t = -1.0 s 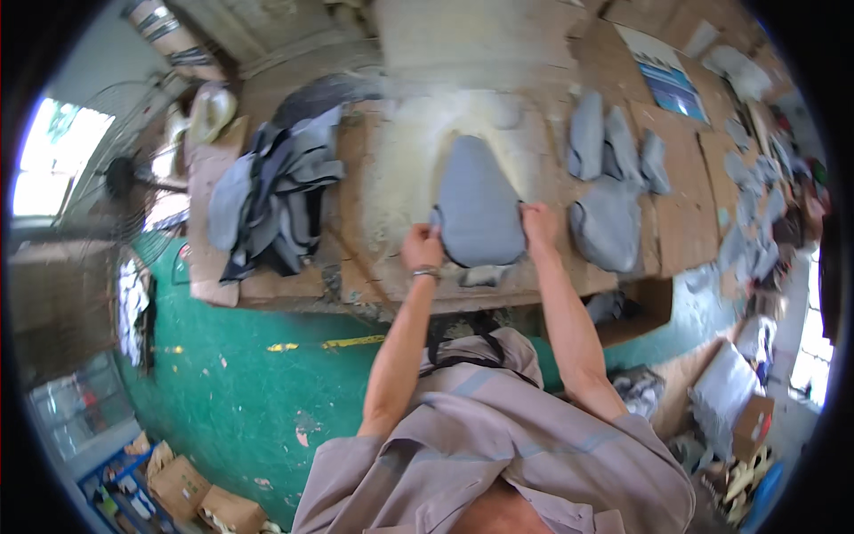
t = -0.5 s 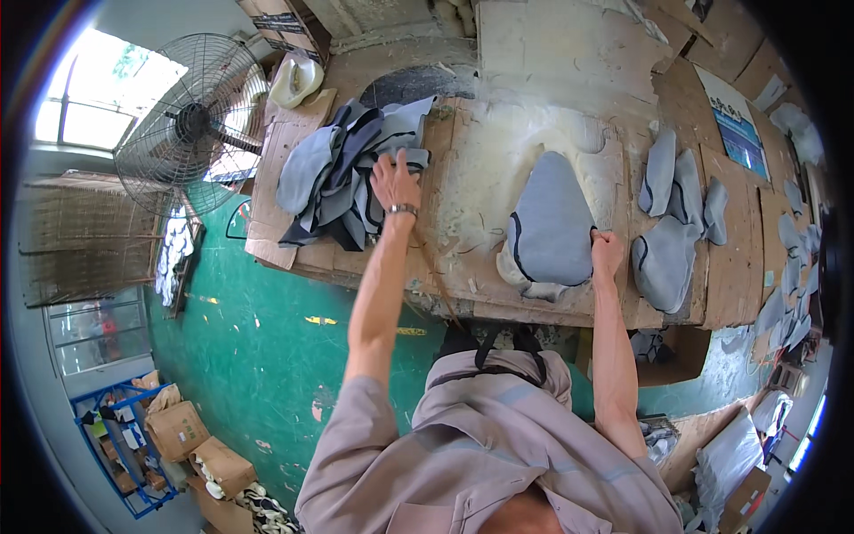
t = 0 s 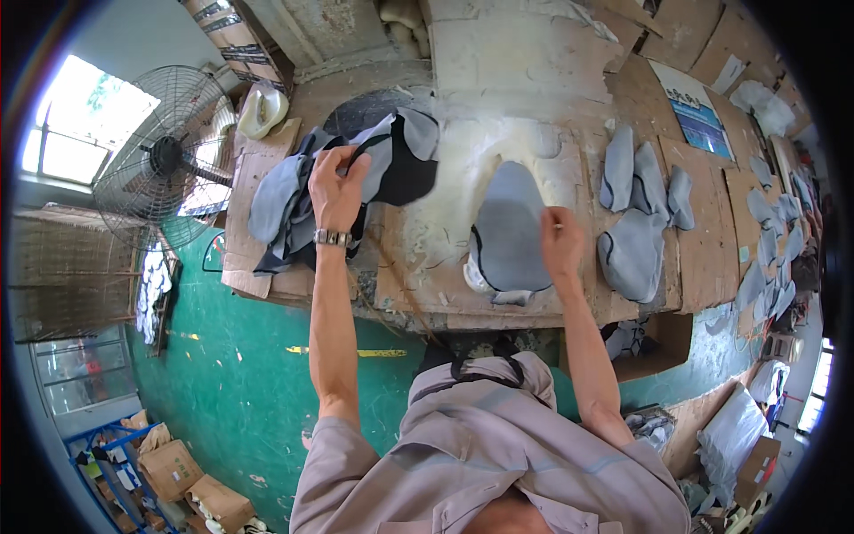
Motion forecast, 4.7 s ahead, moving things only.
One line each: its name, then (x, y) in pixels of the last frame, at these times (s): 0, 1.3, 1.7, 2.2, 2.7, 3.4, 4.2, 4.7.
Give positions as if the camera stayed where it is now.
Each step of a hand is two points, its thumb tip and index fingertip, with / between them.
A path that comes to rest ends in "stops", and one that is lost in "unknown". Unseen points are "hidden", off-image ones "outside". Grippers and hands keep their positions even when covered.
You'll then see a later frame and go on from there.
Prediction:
grey fabric piece with black trim: (394, 158) (519, 251) (514, 231) (510, 221) (510, 221) (510, 221) hidden hidden
grey fabric piece with black trim: hidden (346, 183) (346, 183) (346, 183) (330, 212) (496, 198) (516, 249) (552, 218)
left hand: (364, 160)/(354, 151) (462, 269)/(476, 264) (466, 238)/(467, 238) (447, 223)/(437, 215) (298, 216)/(286, 208) (495, 281)/(477, 263) (468, 277)/(480, 270) (504, 208)/(493, 210)
right hand: (544, 214)/(548, 212) (573, 263)/(561, 260) (561, 249)/(557, 253) (498, 251)/(499, 232) (501, 251)/(501, 233) (503, 181)/(488, 182) (563, 278)/(559, 280) (589, 238)/(589, 245)

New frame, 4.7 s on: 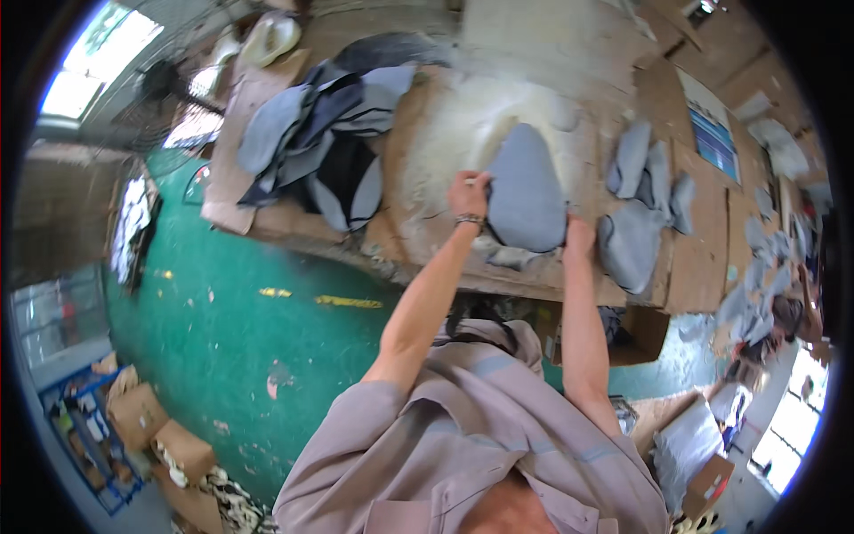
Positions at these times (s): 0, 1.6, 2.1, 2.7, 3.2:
grey fabric piece with black trim: (347, 180) (500, 221) (502, 196) (495, 188) (495, 188)
dark navy and grey fabric piece: (330, 109) (330, 109) (330, 109) (292, 117) (297, 123)
left hand: (485, 174)/(473, 175) (448, 243)/(456, 244) (460, 195)/(451, 203) (301, 150)/(281, 143) (265, 127)/(266, 140)
right hand: (565, 212)/(563, 219) (550, 245)/(537, 248) (548, 197)/(550, 201) (483, 213)/(488, 194) (490, 214)/(496, 195)

